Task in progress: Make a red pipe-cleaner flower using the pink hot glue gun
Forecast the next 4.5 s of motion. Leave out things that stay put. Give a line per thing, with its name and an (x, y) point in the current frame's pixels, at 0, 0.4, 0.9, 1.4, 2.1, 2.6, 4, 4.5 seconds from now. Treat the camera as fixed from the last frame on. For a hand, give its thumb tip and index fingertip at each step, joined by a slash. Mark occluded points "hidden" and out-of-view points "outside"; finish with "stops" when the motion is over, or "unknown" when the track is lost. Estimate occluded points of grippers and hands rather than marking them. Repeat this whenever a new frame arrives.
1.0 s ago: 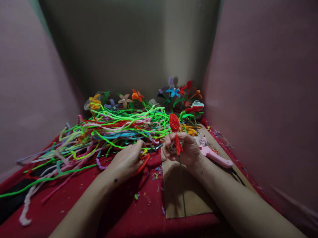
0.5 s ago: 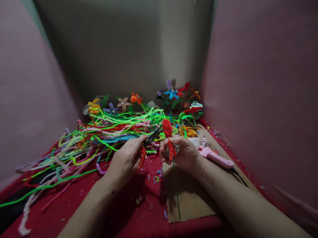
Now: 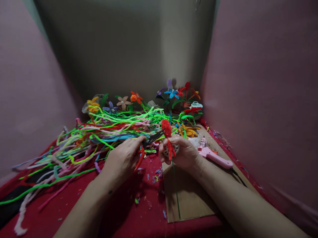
scissors with red and yellow handles: (145, 143) (143, 146) (142, 146) (144, 147) (144, 147) (138, 145) (145, 145) (145, 146)
left hand: (139, 150)/(144, 139) (139, 150)/(143, 140) (134, 151)/(140, 140) (136, 154)/(141, 144) (133, 155)/(140, 146) (135, 151)/(137, 142) (134, 154)/(138, 142) (136, 155)/(140, 143)
right hand: (172, 141)/(165, 145) (170, 141)/(164, 145) (170, 142)/(164, 146) (170, 140)/(164, 145) (168, 140)/(163, 145) (166, 141)/(160, 146) (163, 145)/(165, 153) (163, 145)/(165, 153)

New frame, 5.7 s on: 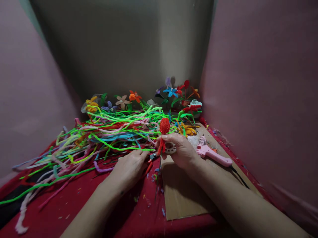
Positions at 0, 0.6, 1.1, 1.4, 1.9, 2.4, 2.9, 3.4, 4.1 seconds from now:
red pipe-cleaner flower on a wire stem: (164, 131) (166, 130) (170, 123) (170, 123) (165, 129) (162, 131) (162, 133) (162, 133) (159, 133)
scissors with red and yellow handles: (151, 160) (151, 163) (151, 169) stops
left hand: (147, 160)/(149, 158) (161, 148)/(160, 146) (166, 133)/(166, 136) (164, 135)/(164, 138) (161, 147)/(161, 147) (158, 142)/(159, 148) (158, 144)/(160, 150) (158, 144)/(158, 151) (155, 148)/(154, 154)
right hand: (164, 138)/(157, 143) (162, 138)/(164, 146) (165, 132)/(159, 135) (165, 134)/(159, 131) (160, 138)/(156, 138) (158, 142)/(151, 140) (158, 142)/(155, 140) (156, 143)/(153, 141) (157, 144)/(151, 142)

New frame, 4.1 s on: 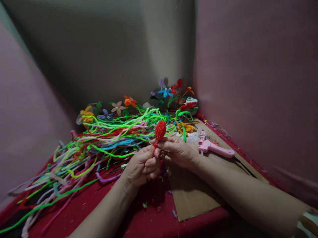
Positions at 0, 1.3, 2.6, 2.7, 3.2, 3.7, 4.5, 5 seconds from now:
left hand: (157, 149)/(157, 156) (159, 149)/(164, 153) (151, 140)/(149, 149) (158, 145)/(155, 148) (159, 151)/(158, 153) (161, 145)/(161, 149) (164, 152)/(162, 154) (161, 149)/(162, 155)
right hand: (159, 145)/(153, 144) (159, 144)/(161, 150) (159, 147)/(159, 148) (159, 144)/(159, 145) (159, 145)/(158, 144) stops

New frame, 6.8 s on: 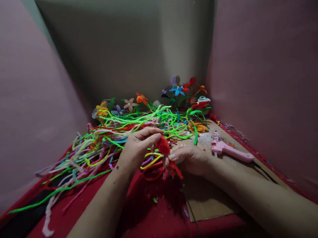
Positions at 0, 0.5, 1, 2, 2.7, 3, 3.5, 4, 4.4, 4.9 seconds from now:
red pipe-cleaner flower on a wire stem: (164, 147) (162, 152) (166, 148) (176, 127) (180, 126) (180, 127) (181, 128) stops
scissors with red and yellow handles: (155, 164) (155, 164) (158, 165) (155, 140) (172, 145) (171, 145) (172, 146) stops
left hand: (161, 135)/(163, 134) (162, 140)/(160, 147) (160, 159)/(158, 157) (157, 147)/(158, 135) (166, 154)/(166, 138) (165, 154)/(165, 139) (166, 154)/(165, 139) (162, 155)/(165, 139) (162, 157)/(166, 141) (161, 158)/(165, 142)
right hand: (171, 159)/(167, 165) (172, 163)/(170, 169) (176, 159)/(173, 164) (173, 136)/(172, 141) (175, 139)/(172, 141) (175, 139)/(169, 140) (175, 138)/(170, 137) (175, 140)/(170, 137) (176, 139)/(171, 135) (175, 140)/(172, 138)

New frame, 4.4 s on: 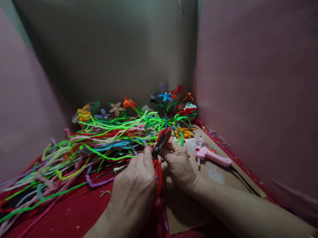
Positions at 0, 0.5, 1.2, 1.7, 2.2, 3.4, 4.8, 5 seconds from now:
red pipe-cleaner flower on a wire stem: (164, 137) (164, 138) (161, 139) (162, 138) (157, 141) (142, 165) (158, 138) (159, 138)
scissors with red and yellow handles: (156, 155) (156, 155) (157, 157) (135, 145) (146, 167) (145, 171) stops
left hand: (143, 167)/(149, 150) (142, 168)/(148, 150) (145, 170)/(151, 157) (132, 154)/(133, 144) (151, 166)/(152, 162) (142, 144)/(148, 157) (150, 154)/(154, 154) (152, 152)/(155, 156)
right hand: (158, 148)/(153, 143) (158, 149)/(154, 146) (157, 150)/(153, 150) (156, 148)/(153, 150) (155, 156)/(149, 159) (143, 184)/(145, 189) (153, 150)/(149, 149) (153, 151)/(149, 148)

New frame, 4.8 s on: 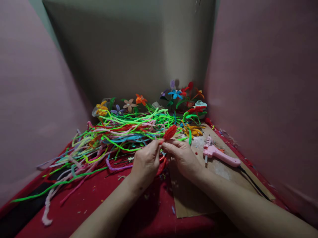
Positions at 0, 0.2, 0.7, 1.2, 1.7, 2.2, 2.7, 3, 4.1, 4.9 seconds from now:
left hand: (160, 148)/(164, 148) (163, 146)/(165, 150) (163, 147)/(164, 152) (161, 152)/(162, 154) (165, 146)/(164, 154) (162, 149)/(163, 156) (161, 153)/(161, 155) (162, 149)/(163, 154) unknown

